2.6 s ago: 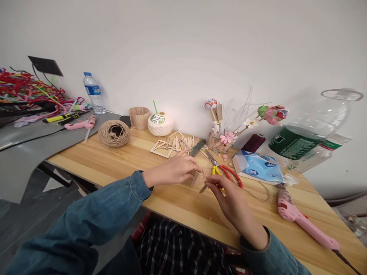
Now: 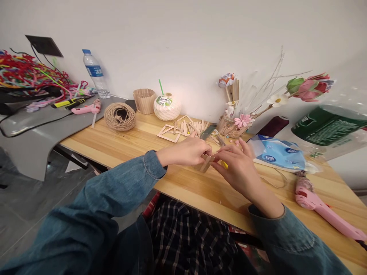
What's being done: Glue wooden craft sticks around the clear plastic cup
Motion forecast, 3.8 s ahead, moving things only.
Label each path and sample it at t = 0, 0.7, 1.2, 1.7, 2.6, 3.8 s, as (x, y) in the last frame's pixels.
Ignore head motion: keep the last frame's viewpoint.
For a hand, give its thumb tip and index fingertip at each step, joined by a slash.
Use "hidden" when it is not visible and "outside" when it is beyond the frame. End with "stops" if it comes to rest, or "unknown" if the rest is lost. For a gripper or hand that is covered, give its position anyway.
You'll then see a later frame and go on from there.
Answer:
left hand: (206, 159)/(204, 161) (210, 162)/(199, 165) (202, 162)/(199, 164) (203, 165)/(197, 164) (209, 160)/(209, 156) (211, 163)/(205, 163)
right hand: (212, 160)/(214, 163) (211, 162)/(214, 168) (207, 169)/(209, 153) (204, 166)/(207, 157) (204, 172)/(209, 150) (207, 161)/(211, 166)

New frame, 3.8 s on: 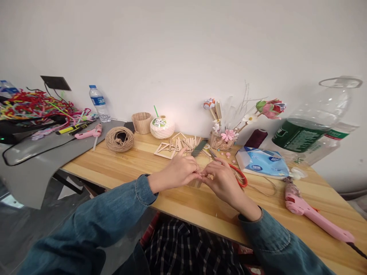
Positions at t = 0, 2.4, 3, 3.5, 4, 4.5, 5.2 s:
clear plastic cup with craft sticks: (198, 180) (197, 175) (208, 168) (207, 163) (207, 164) (205, 168) (211, 178)
left hand: (201, 176)/(196, 176) (194, 195)/(205, 161) (194, 185)/(195, 146) (206, 187)/(189, 144) (205, 192)/(187, 143) (208, 189)/(191, 147) (205, 179)/(205, 160)
right hand: (197, 174)/(202, 178) (258, 199)/(257, 183) (229, 182)/(230, 185) (225, 180)/(229, 164) (221, 176)/(216, 176) (221, 179)/(217, 181) (228, 173)/(222, 179)

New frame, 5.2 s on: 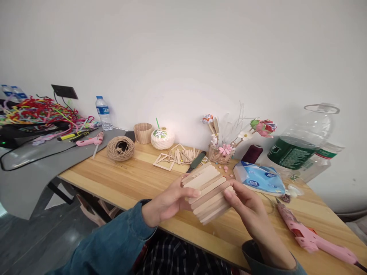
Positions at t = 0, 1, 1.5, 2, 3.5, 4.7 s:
clear plastic cup with craft sticks: (208, 193) (209, 192) (209, 200) (201, 224) (203, 230) (196, 223)
left hand: (202, 194)/(202, 174) (192, 180)/(202, 184) (216, 225)/(208, 166) (211, 192)/(210, 201) (209, 206)/(213, 204) (199, 226)/(199, 221)
right hand: (223, 189)/(218, 194) (218, 205)/(218, 206) (217, 215)/(222, 222) (208, 227)/(216, 233) (211, 231)/(220, 236) (200, 231)/(204, 236)

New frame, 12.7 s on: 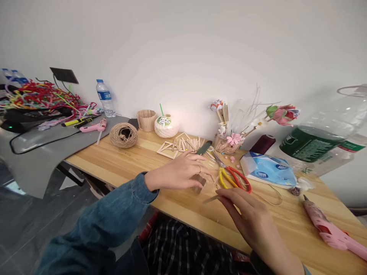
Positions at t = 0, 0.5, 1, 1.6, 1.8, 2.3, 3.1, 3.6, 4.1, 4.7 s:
clear plastic cup with craft sticks: (202, 181) (202, 181) (203, 182) (201, 183) (201, 184) (203, 183) (205, 183) (208, 183) (209, 182) (210, 166)
wooden craft stick: (211, 199) (206, 194) (206, 189) (204, 187) (204, 187) (206, 186) hidden hidden hidden hidden
left hand: (204, 184)/(210, 176) (203, 181)/(204, 182) (203, 181)/(203, 183) (205, 182)/(205, 183) (205, 181)/(204, 185) (206, 186)/(203, 186) (207, 182)/(203, 186) (207, 183)/(201, 186) (208, 183)/(201, 187) (213, 176)/(209, 175)
right hand: (222, 198)/(217, 194) (214, 193)/(210, 190) (213, 190)/(209, 187) (214, 185)/(210, 183) (211, 185)/(210, 182) (211, 184)/(209, 182) (211, 182)/(211, 185) (211, 182)/(213, 185) (213, 180)/(213, 183) (220, 176)/(226, 163)

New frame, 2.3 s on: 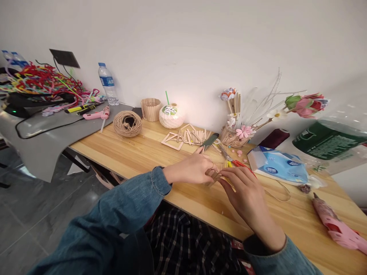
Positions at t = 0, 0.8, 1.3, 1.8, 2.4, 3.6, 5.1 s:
clear plastic cup with craft sticks: (211, 176) (214, 176) (216, 176) (217, 175) (220, 159) (234, 176) (262, 192)
left hand: (214, 179)/(211, 179) (215, 175)/(210, 179) (215, 176)/(209, 179) (216, 176)/(208, 179) (223, 169)/(218, 168) (240, 216)/(238, 212) (232, 211)/(226, 207)
right hand: (220, 177)/(218, 175) (220, 176)/(219, 179) (220, 175)/(222, 179) (221, 174)/(222, 176) (232, 170)/(239, 157) (238, 202)/(278, 182) (245, 215)/(328, 216)

